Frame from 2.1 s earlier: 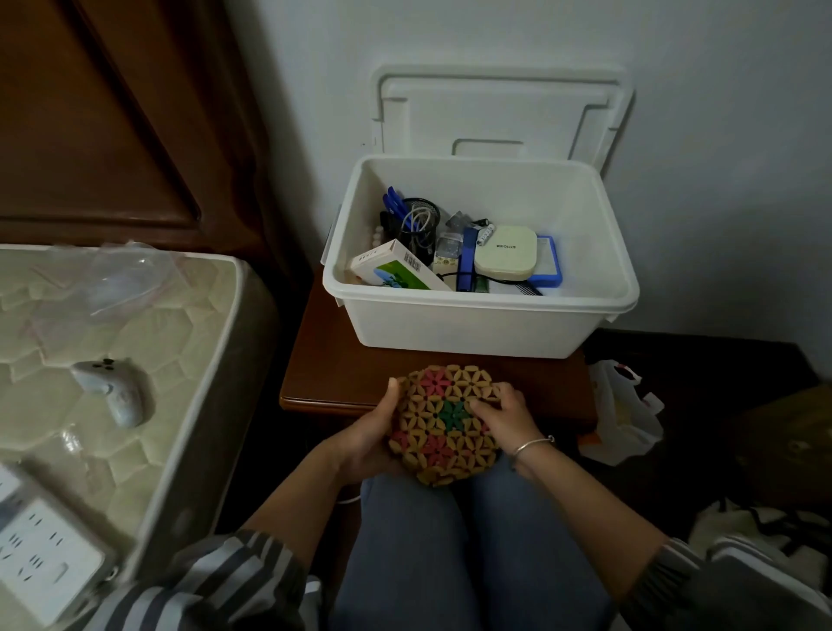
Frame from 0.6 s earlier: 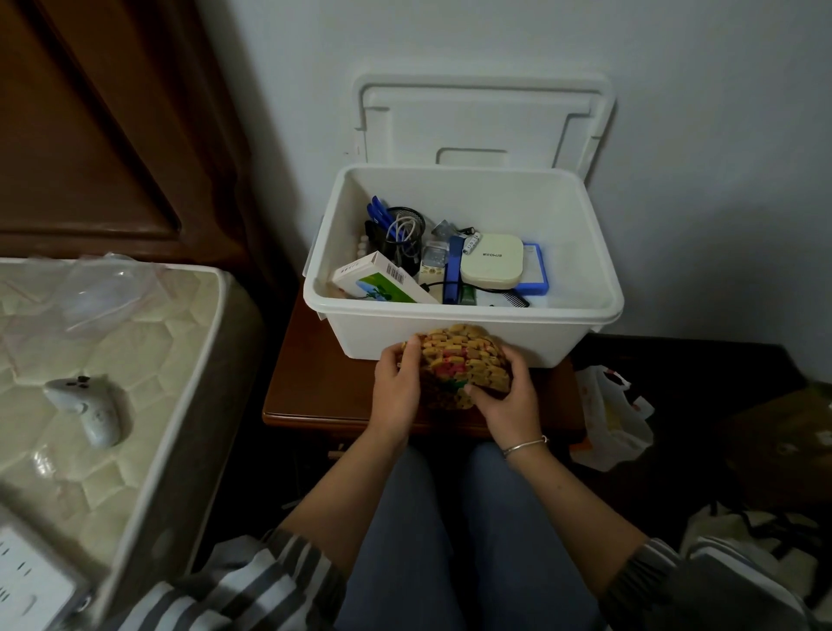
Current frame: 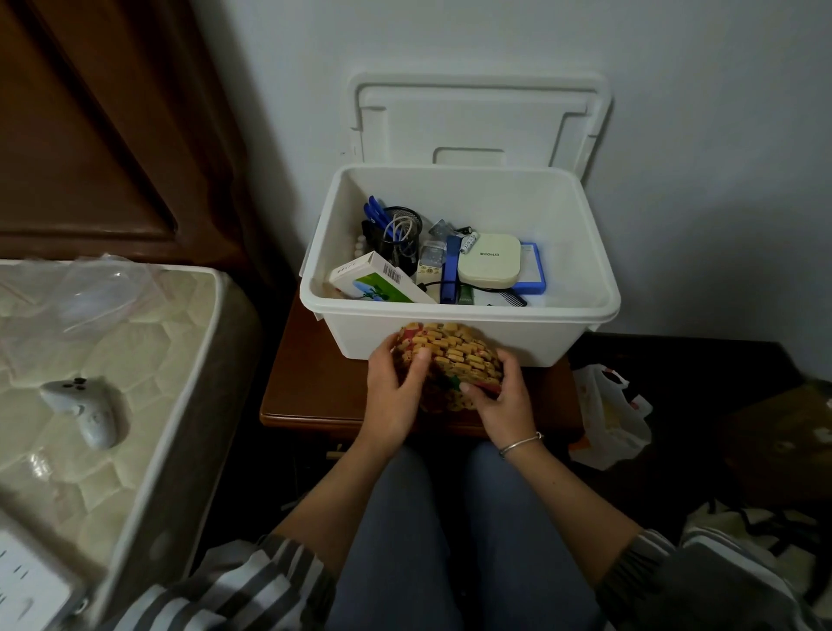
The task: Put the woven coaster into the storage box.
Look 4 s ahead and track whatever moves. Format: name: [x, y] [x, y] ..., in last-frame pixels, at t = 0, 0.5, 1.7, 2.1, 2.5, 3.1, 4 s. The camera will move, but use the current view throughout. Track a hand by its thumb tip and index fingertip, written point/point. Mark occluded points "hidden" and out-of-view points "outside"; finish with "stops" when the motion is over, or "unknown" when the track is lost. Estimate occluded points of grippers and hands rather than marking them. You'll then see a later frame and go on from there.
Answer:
stack of woven flower-pattern coasters: [449, 366] [453, 361] [455, 365] [457, 365] [454, 365] [452, 380] [355, 357]
white plastic storage box: [459, 263] [459, 263] [459, 263] [459, 263] [459, 263] [459, 263] [466, 304]
left hand: [428, 348]/[415, 330] [437, 380]/[413, 346] [455, 387]/[428, 334] [459, 388]/[438, 345] [449, 383]/[424, 337] [448, 386]/[429, 357] [336, 351]/[347, 330]
right hand: [461, 385]/[488, 350] [462, 380]/[483, 341] [490, 334]/[495, 342] [499, 340]/[487, 344] [501, 342]/[491, 340] [505, 339]/[477, 347] [496, 373]/[499, 357]

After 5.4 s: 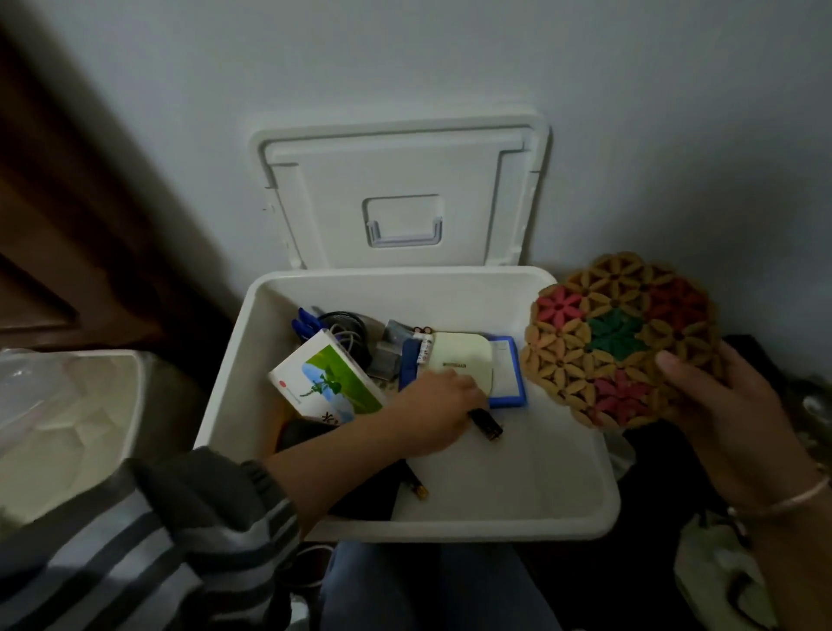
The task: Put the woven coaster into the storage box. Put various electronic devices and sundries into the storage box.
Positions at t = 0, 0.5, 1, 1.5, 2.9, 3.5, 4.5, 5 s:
stack of woven flower-pattern coasters: [620, 340] [639, 344] [658, 349] [616, 387] [551, 405] [468, 450] [488, 458] [488, 455]
black and gold battery: [486, 423] [495, 428] [504, 434] hidden [414, 452] hidden hidden hidden
left hand: [468, 413]/[488, 397] [469, 434]/[483, 436] [466, 432]/[493, 426] [417, 434]/[436, 433] [463, 366]/[481, 388] [455, 418]/[458, 410] [477, 448]/[450, 410] [483, 502]/[527, 481]
right hand: [661, 356]/[653, 321] [672, 374]/[654, 337] [698, 379]/[669, 340] [657, 392]/[630, 360] [604, 393]/[579, 363] [525, 395]/[541, 394] [555, 391]/[578, 335] [556, 390]/[579, 335]

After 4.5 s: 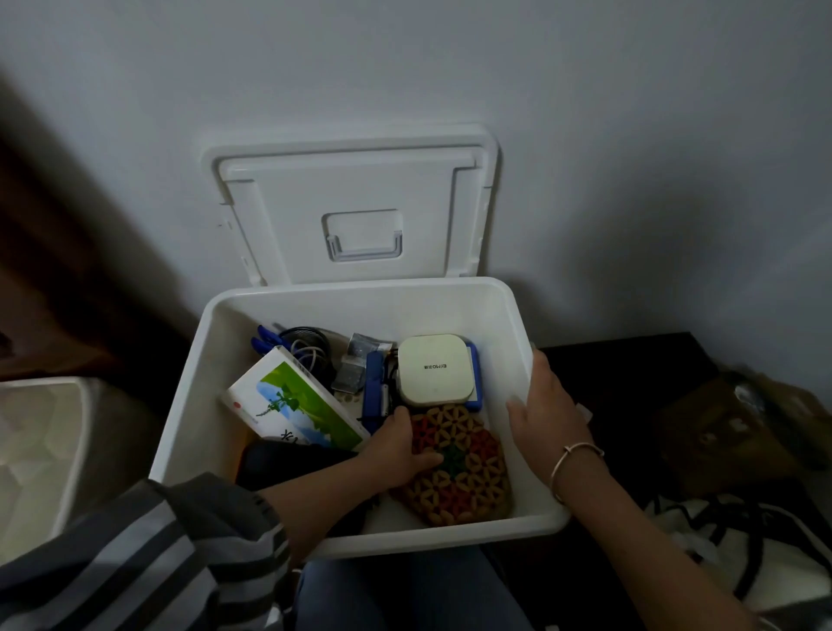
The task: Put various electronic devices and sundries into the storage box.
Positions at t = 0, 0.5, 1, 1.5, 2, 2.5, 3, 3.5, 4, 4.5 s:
stack of woven flower-pattern coasters: [452, 464] [452, 461] [449, 459] [467, 452] stops
cream rounded-square device: [435, 368] [435, 368] [435, 368] [441, 368] [444, 365] [434, 354] [445, 473] stops
left hand: [444, 455]/[417, 420] [451, 507]/[492, 484] [440, 513]/[482, 498] [443, 410]/[428, 335] [451, 402]/[439, 330] [436, 402]/[418, 319] [444, 516]/[455, 420] [463, 389]/[433, 363] [483, 384]/[430, 353] [487, 370]/[431, 354]

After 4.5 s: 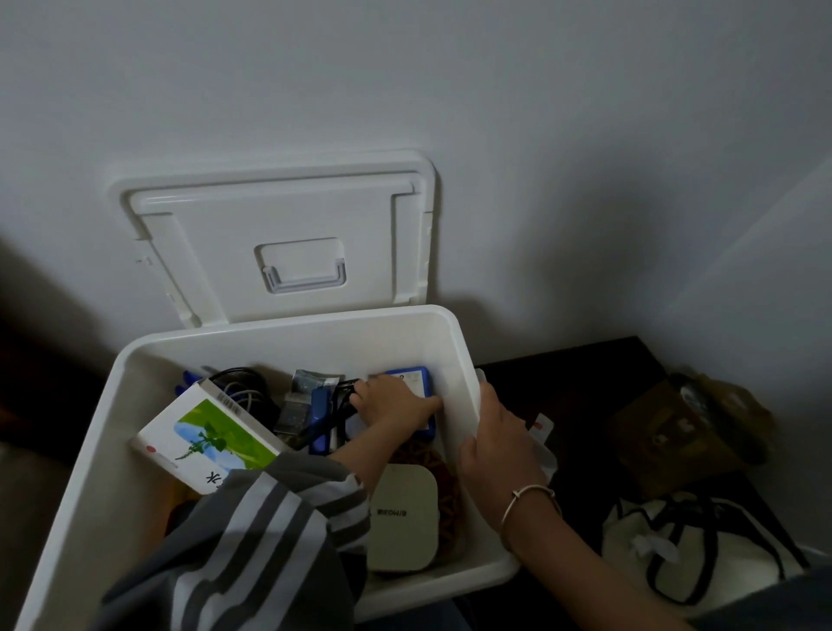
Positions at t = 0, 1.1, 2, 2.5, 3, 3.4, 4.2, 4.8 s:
blue device with white label: [412, 399] [407, 396] [426, 387] [428, 397] [427, 402] [427, 402] [428, 400] [427, 394]
black cable: hidden hidden hidden [431, 421] [421, 418] [435, 419] [400, 492] hidden
left hand: [440, 398]/[383, 383] [408, 375]/[388, 365] [432, 412]/[427, 407] [439, 423]/[424, 395] [403, 384]/[401, 383] [438, 420]/[420, 432] [429, 415]/[441, 431] [423, 402]/[432, 409]

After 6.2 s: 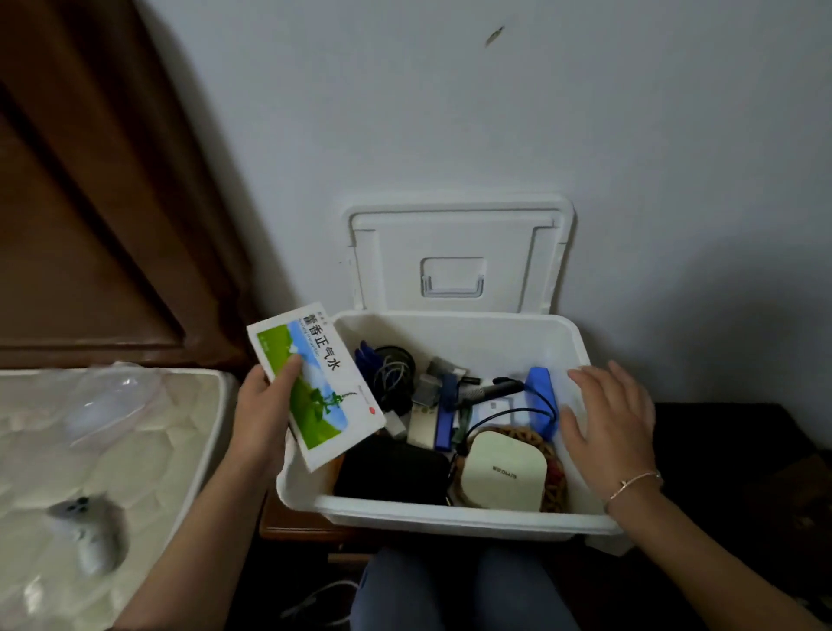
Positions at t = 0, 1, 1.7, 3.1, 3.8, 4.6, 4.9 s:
white and green medicine box: [316, 385] [262, 453] [285, 485] [242, 501] [226, 447] [232, 466] [225, 468]
flat black power bank: [393, 472] [397, 474] [284, 457] [226, 476] [218, 427] [226, 444] [219, 446]
orange carton: hidden [354, 428] hidden [329, 375] [190, 427] [196, 450] [188, 453]
bunch of batteries: hidden hidden hidden [329, 462] [329, 462] [345, 482] [345, 485]
left hand: [300, 357]/[308, 352] [233, 431]/[248, 420] [206, 432]/[282, 420] [210, 447]/[209, 435] [164, 409]/[196, 405] [170, 429]/[199, 425] [161, 433]/[191, 429]
right hand: [567, 407]/[572, 379] [404, 476]/[412, 451] [317, 423]/[331, 429] [318, 373]/[320, 381] [332, 456]/[334, 420] [340, 493]/[349, 468] [343, 502]/[352, 474]

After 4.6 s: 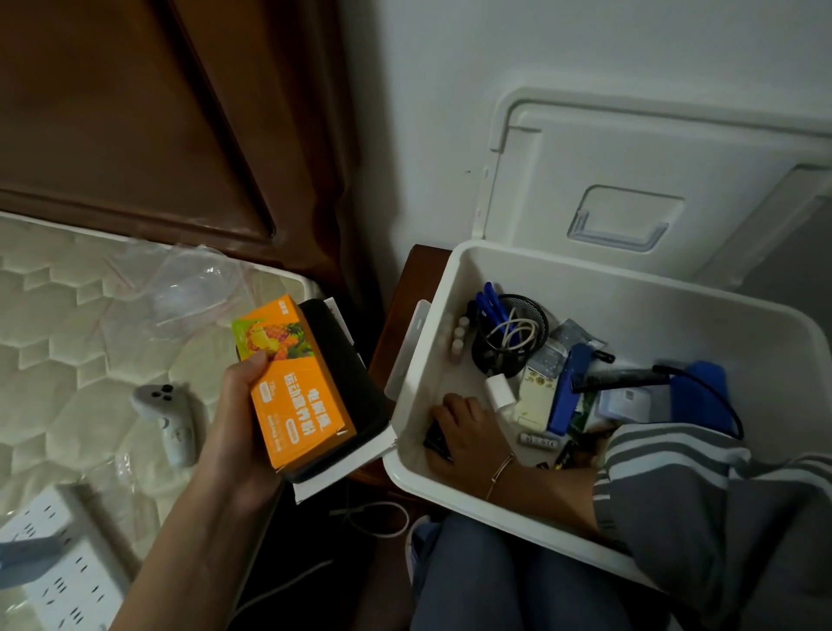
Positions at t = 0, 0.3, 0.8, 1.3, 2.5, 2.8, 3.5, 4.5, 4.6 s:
white and green medicine box: [331, 410] [323, 411] [313, 420] [308, 419] [451, 373] [451, 368] [465, 359] [450, 335] [482, 348]
flat black power bank: [331, 388] [323, 389] [313, 398] [307, 393] [469, 383] [468, 380] [483, 373] [469, 349] [493, 368]
orange carton: [294, 383] [285, 385] [273, 392] [267, 386] [477, 409] [478, 407] [487, 400] [498, 375] [517, 391]
bunch of batteries: [438, 440] [436, 442] [447, 451] [451, 432] [710, 388] [717, 393] [631, 402] [597, 371] [652, 378]
small white charger plug: [501, 392] [501, 392] [501, 392] [501, 392] [501, 392] [501, 392] [501, 392] [568, 392] [608, 388]
left hand: [269, 355]/[300, 356] [258, 357]/[292, 360] [245, 364]/[282, 365] [240, 353]/[280, 358] [520, 385]/[454, 338] [515, 387]/[446, 327] [531, 370]/[486, 273] [535, 347]/[475, 235] [554, 362]/[505, 259]
right hand: [431, 451]/[441, 423] [430, 459]/[444, 430] [441, 445]/[450, 440] [440, 433]/[448, 418] [660, 343]/[684, 366] [663, 344]/[685, 368] [586, 385]/[618, 404] [562, 372]/[588, 396] [611, 370]/[633, 403]

